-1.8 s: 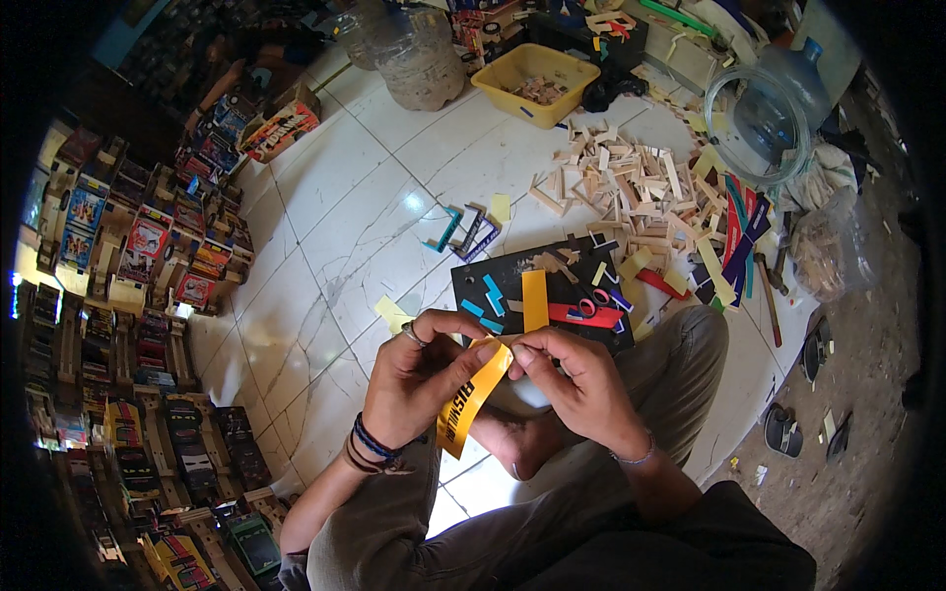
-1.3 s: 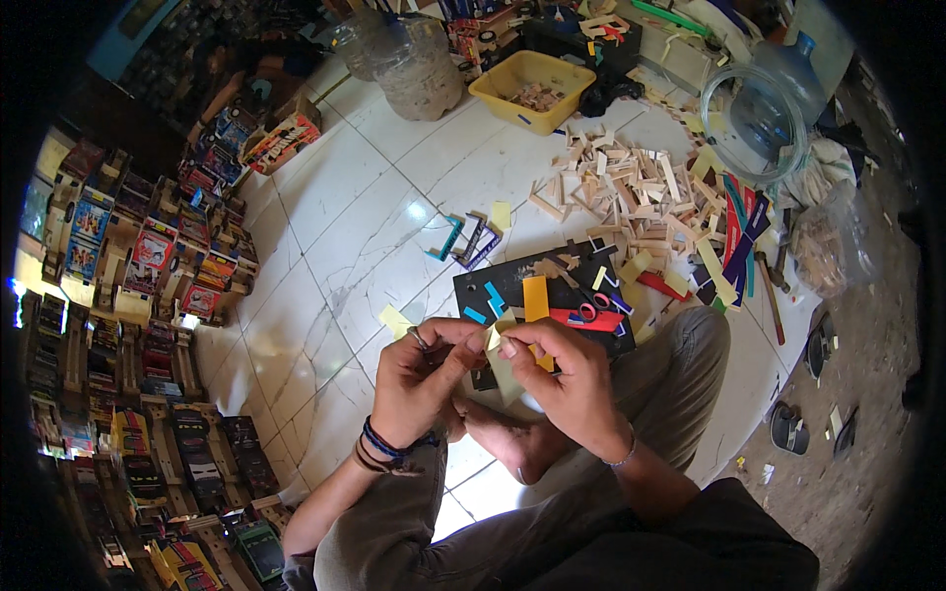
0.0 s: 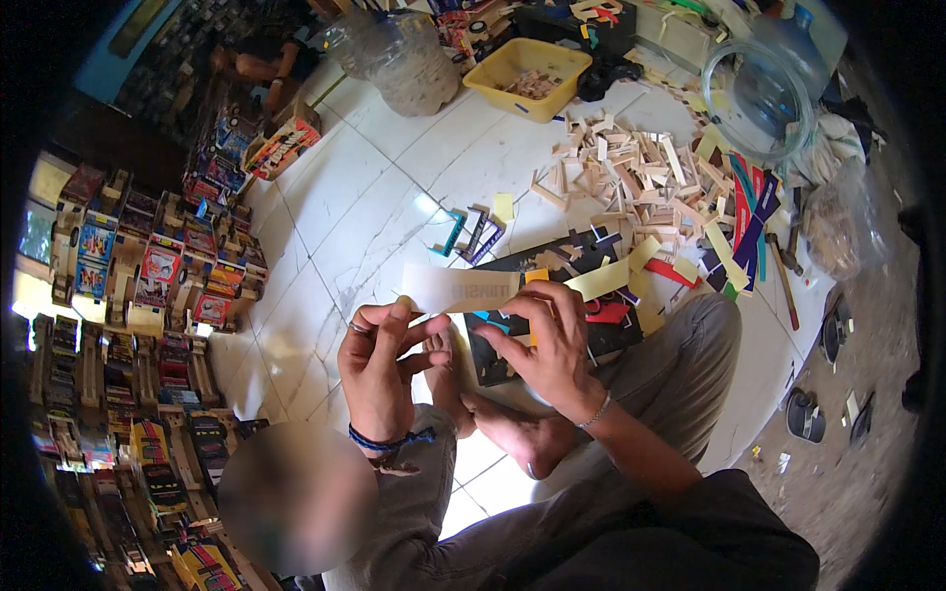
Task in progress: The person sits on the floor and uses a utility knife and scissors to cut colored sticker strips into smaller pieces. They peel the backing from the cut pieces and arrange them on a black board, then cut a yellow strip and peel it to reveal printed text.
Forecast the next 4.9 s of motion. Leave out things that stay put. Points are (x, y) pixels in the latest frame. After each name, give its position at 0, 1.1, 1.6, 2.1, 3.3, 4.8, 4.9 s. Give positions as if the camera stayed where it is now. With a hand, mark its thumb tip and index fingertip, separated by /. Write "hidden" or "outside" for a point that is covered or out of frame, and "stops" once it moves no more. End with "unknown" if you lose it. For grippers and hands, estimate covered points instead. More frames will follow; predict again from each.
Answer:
yellow BISMILLAH sticker: (463, 290) (623, 287) (628, 312) (561, 170) (227, 506) (127, 569) (127, 569)
small pale wooden frame piece: hidden (495, 329) (490, 319) (360, 401) (190, 484) hidden hidden
left hand: (392, 309)/(402, 310) (489, 361)/(500, 322) (477, 357)/(481, 295) (366, 437)/(365, 385) (204, 504)/(174, 480) (156, 579)/(119, 573) (157, 580)/(119, 574)
right hand: (489, 329)/(509, 303) (652, 293)/(631, 293) (656, 319)/(641, 312) (517, 388)/(520, 237) (216, 498)/(216, 481) (126, 567)/(125, 546) (125, 568)/(125, 546)

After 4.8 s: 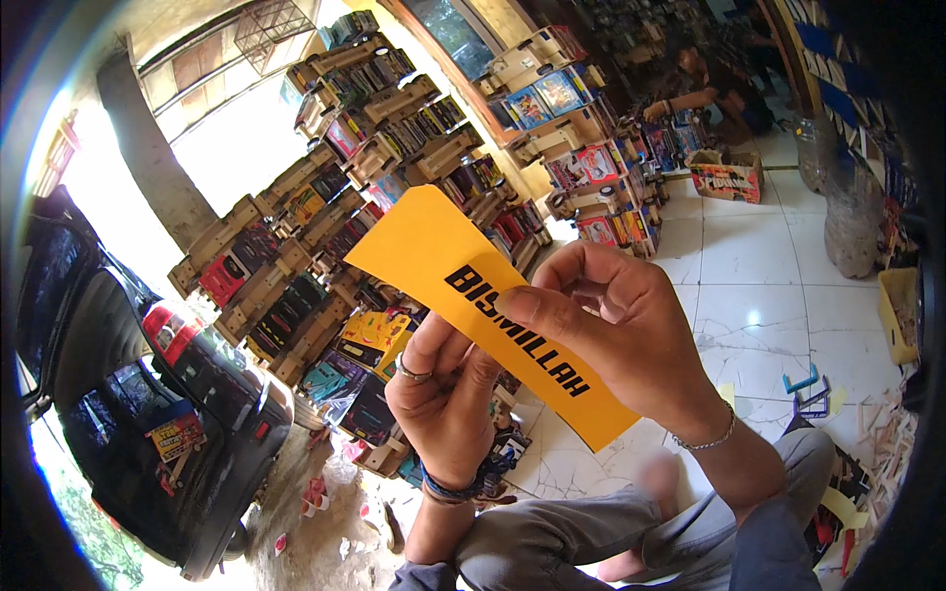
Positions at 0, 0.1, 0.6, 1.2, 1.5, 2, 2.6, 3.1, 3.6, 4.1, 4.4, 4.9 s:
yellow BISMILLAH sticker: (495, 313) (495, 313) (497, 308) (498, 312) (501, 309) (505, 309) (506, 308) (498, 305) (502, 304) (485, 333) (464, 322) (370, 307)
left hand: (488, 349)/(447, 295) (489, 351)/(447, 295) (488, 352)/(445, 298) (495, 352)/(452, 300) (497, 353)/(454, 300) (501, 354)/(455, 298) (501, 355)/(457, 295) (498, 355)/(448, 295) (457, 345)/(452, 291) (436, 321)/(446, 296) (420, 308)/(425, 292) (294, 307)/(308, 287)
right hand: (510, 314)/(530, 304) (508, 313)/(529, 304) (504, 307)/(526, 304) (505, 307)/(526, 303) (505, 307)/(526, 303) (504, 304)/(527, 303) (507, 302)/(532, 302) (504, 311)/(530, 300) (502, 298)/(530, 296) (493, 325)/(514, 314) (498, 353)/(522, 299) (493, 337)/(507, 299)

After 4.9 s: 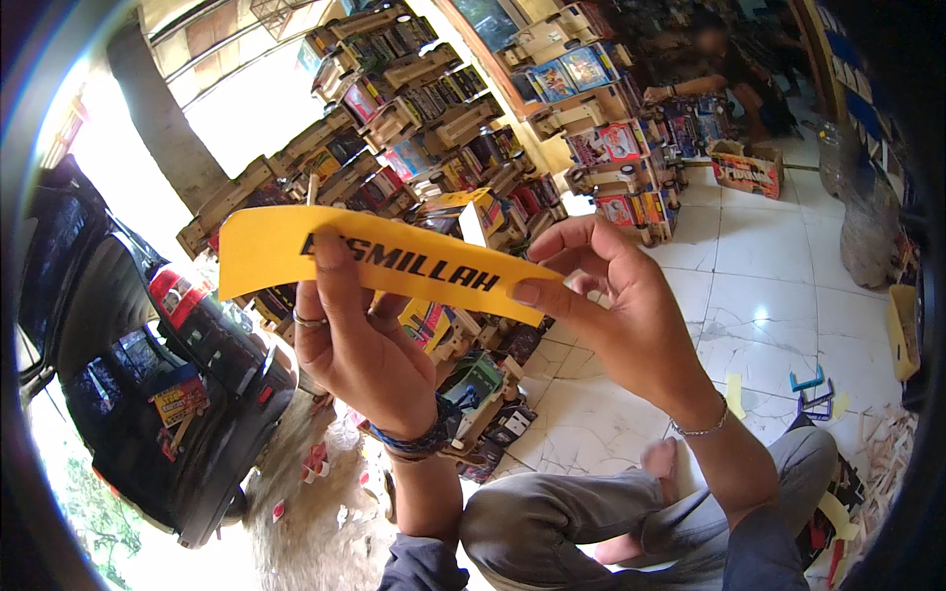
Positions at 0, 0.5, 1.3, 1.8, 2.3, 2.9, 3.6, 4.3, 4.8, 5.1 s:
yellow BISMILLAH sticker: (395, 260) (303, 206) (302, 194) (312, 188) (391, 191) (399, 174) (405, 165) stops
small pale wooden frame piece: (381, 241) (311, 186) (321, 180) (334, 175) hidden hidden hidden hidden hidden hidden
left hand: (313, 256)/(329, 237) (210, 215)/(244, 189) (211, 201)/(235, 167) (233, 184)/(258, 160) (316, 174)/(311, 150) (330, 157)/(329, 137) (343, 145)/(345, 131) (337, 136)/(342, 123) (337, 141)/(354, 132) (327, 148)/(349, 136)
right hand: (521, 299)/(537, 261) (467, 251)/(485, 198) (453, 235)/(457, 187) (473, 237)/(443, 169) (532, 260)/(501, 209) (524, 263)/(504, 197) (529, 253)/(510, 184) (523, 252)/(511, 187) (532, 243)/(515, 188) (531, 242)/(514, 186)

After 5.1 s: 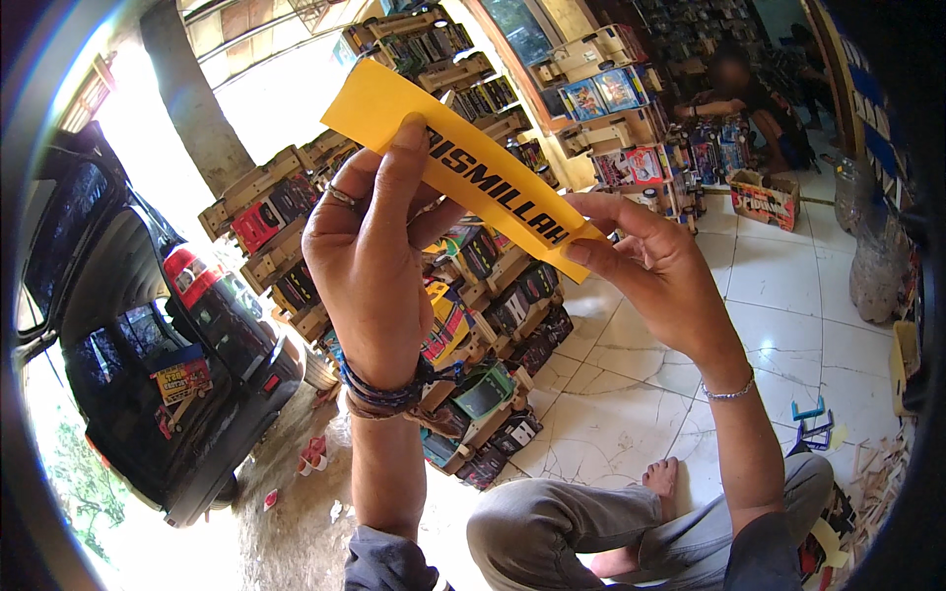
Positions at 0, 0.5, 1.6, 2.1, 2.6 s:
yellow BISMILLAH sticker: (466, 167) (455, 168) (443, 163) (438, 166) (436, 167)
left hand: (397, 143)/(415, 135) (391, 143)/(396, 126) (391, 141)/(390, 128) (383, 144)/(383, 127) (378, 146)/(378, 129)
right hand: (572, 256)/(559, 202) (567, 261)/(554, 196) (565, 283)/(522, 228) (560, 280)/(515, 227) (554, 282)/(512, 230)

